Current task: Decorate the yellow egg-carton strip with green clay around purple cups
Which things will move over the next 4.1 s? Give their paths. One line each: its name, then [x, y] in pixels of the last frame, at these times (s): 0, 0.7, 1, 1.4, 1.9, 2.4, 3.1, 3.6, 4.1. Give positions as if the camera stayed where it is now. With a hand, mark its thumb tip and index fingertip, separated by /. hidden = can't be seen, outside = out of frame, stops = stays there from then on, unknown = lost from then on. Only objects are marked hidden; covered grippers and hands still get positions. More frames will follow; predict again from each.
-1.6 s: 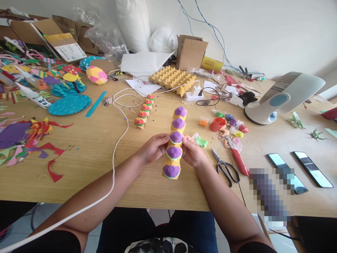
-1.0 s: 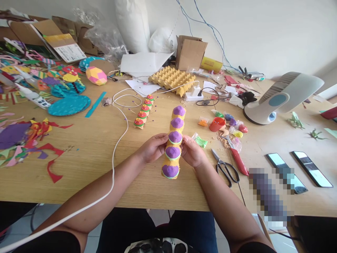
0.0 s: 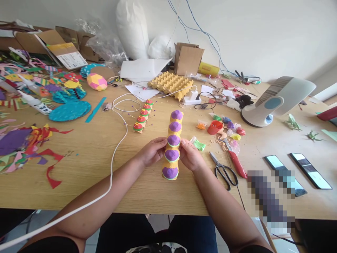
left hand: [169, 140]/[172, 142] [170, 145]/[172, 142] [170, 145]/[172, 144] [170, 145]/[172, 144] [171, 147]/[172, 145] [170, 146]/[172, 145] [170, 146]/[172, 146] [168, 143]/[170, 147] [167, 142]/[169, 147]
right hand: [181, 141]/[178, 144] [179, 145]/[176, 144] [178, 146]/[178, 146] [178, 146]/[177, 145] [176, 147]/[175, 147] [176, 146]/[175, 147] [180, 146]/[178, 147] stops

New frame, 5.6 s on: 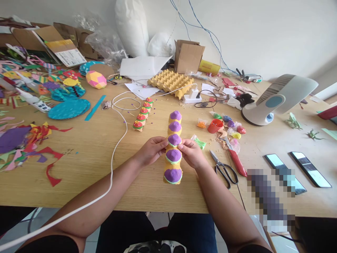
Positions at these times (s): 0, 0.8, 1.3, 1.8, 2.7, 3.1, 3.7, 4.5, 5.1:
yellow egg-carton strip with purple cups: [174, 145] [174, 144] [174, 144] [172, 142] [168, 138] [171, 139] stops
small blue sculpting tool: hidden hidden hidden [184, 151] [184, 137] [180, 144] [177, 145] stops
right hand: [178, 145]/[177, 145] [179, 145]/[177, 144] [178, 145]/[176, 144] [188, 134]/[184, 135] [186, 139]/[186, 140] [180, 144]/[178, 144] [180, 146]/[179, 148] stops

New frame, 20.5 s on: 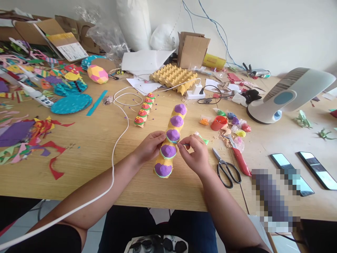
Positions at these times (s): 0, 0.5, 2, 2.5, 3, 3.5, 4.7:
small blue sculpting tool: [177, 144] [177, 143] [179, 143] [178, 143] [178, 143] [186, 138] hidden
right hand: [179, 143]/[181, 147] [179, 144]/[180, 147] [181, 143]/[182, 146] [181, 143]/[182, 146] [181, 143]/[182, 146] [188, 138]/[188, 140] [184, 138]/[188, 147]

